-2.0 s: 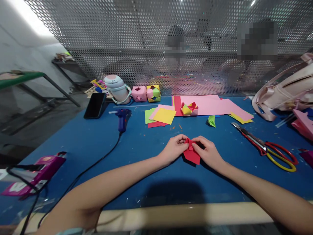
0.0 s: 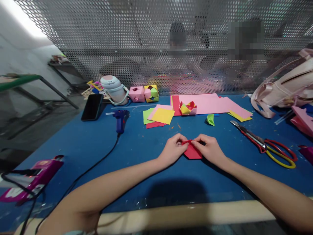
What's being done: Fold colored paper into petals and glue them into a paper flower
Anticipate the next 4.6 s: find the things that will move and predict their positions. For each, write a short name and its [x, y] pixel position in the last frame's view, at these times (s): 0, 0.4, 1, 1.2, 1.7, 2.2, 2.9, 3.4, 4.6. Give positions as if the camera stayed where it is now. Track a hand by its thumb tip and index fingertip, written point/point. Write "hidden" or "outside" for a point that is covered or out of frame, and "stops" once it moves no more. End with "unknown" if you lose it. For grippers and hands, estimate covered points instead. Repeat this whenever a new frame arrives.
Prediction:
red folded paper petal: [192, 151] [193, 153] [192, 149] [188, 139] [190, 143] [188, 144] stops
left hand: [188, 143]/[186, 143] [189, 144]/[187, 145] [187, 142]/[186, 144] [185, 138]/[183, 138] [188, 142]/[185, 141] [189, 141]/[190, 143] [186, 141]/[192, 140] stops
right hand: [193, 140]/[194, 146] [191, 142]/[190, 144] [193, 140]/[191, 143] [193, 139]/[191, 132] [193, 140]/[193, 136] [193, 143]/[190, 142] [194, 140]/[191, 140] [193, 140]/[191, 139] [191, 140]/[192, 142]

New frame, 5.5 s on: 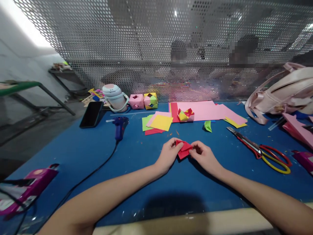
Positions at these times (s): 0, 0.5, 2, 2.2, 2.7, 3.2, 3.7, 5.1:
left hand: [184, 142]/[184, 143] [186, 145]/[186, 142] [186, 144]/[186, 150] [187, 146]/[188, 150] [185, 146]/[189, 147] [183, 151]/[187, 146] [188, 147]/[189, 147] [186, 146]/[187, 148]

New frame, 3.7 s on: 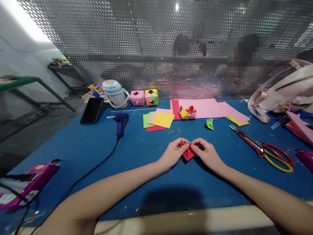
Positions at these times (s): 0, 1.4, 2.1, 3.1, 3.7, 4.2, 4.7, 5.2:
left hand: [190, 144]/[191, 145] [189, 144]/[189, 146] [188, 144]/[189, 145] [189, 148]/[187, 148] [190, 151]/[190, 151] [190, 145]/[187, 145] [188, 143]/[192, 141] [186, 140]/[190, 140]

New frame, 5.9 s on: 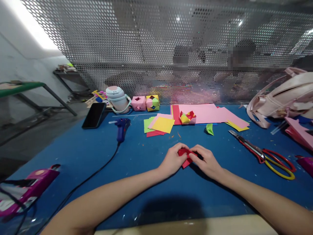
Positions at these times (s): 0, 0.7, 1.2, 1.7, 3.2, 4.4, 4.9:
red folded paper petal: [186, 158] [187, 154] [186, 152] [185, 150] [183, 149] [185, 151] [187, 151]
green folded paper petal: [209, 129] [209, 129] [203, 132] [192, 140] [185, 147] [186, 143] [184, 145]
left hand: [185, 155]/[190, 151] [183, 153]/[188, 148] [184, 149]/[188, 144] [185, 145]/[184, 144] [181, 144]/[182, 144] [184, 148]/[184, 146] [185, 148]/[183, 149]
right hand: [191, 155]/[188, 155] [209, 131]/[208, 127] [205, 132]/[204, 130] [194, 140]/[192, 138] [191, 143]/[189, 143] [189, 146]/[188, 147] [191, 147]/[188, 146]

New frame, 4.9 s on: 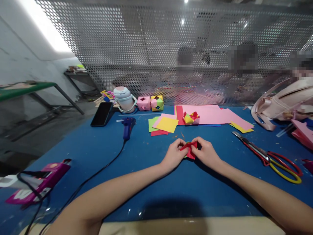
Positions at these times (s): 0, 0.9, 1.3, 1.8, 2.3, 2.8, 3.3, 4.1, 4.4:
green folded paper petal: [188, 145] [187, 146] [185, 150] [185, 152] [186, 154] [187, 155] [188, 155] [189, 149] [189, 149]

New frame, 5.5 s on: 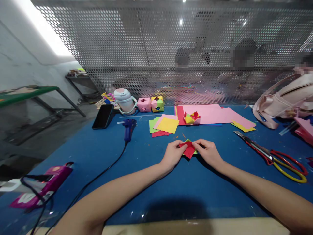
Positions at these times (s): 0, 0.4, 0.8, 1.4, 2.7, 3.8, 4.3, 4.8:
red folded paper petal: [189, 149] [188, 150] [187, 147] [187, 147] [191, 149] [190, 151] [204, 152] [208, 168]
green folded paper petal: [192, 148] [187, 144] [185, 145] [184, 150] [190, 142] [190, 144] [210, 155] [216, 176]
left hand: [188, 144]/[188, 148] [188, 145]/[185, 148] [186, 145]/[183, 147] [185, 145]/[182, 147] [191, 148]/[192, 145] [190, 146]/[193, 147] [199, 146]/[207, 142] [201, 159]/[210, 149]
right hand: [194, 144]/[192, 147] [192, 146]/[194, 151] [191, 149]/[196, 154] [192, 147]/[193, 153] [194, 144]/[194, 147] [194, 145]/[194, 149] [159, 132]/[158, 131] [122, 128]/[135, 123]

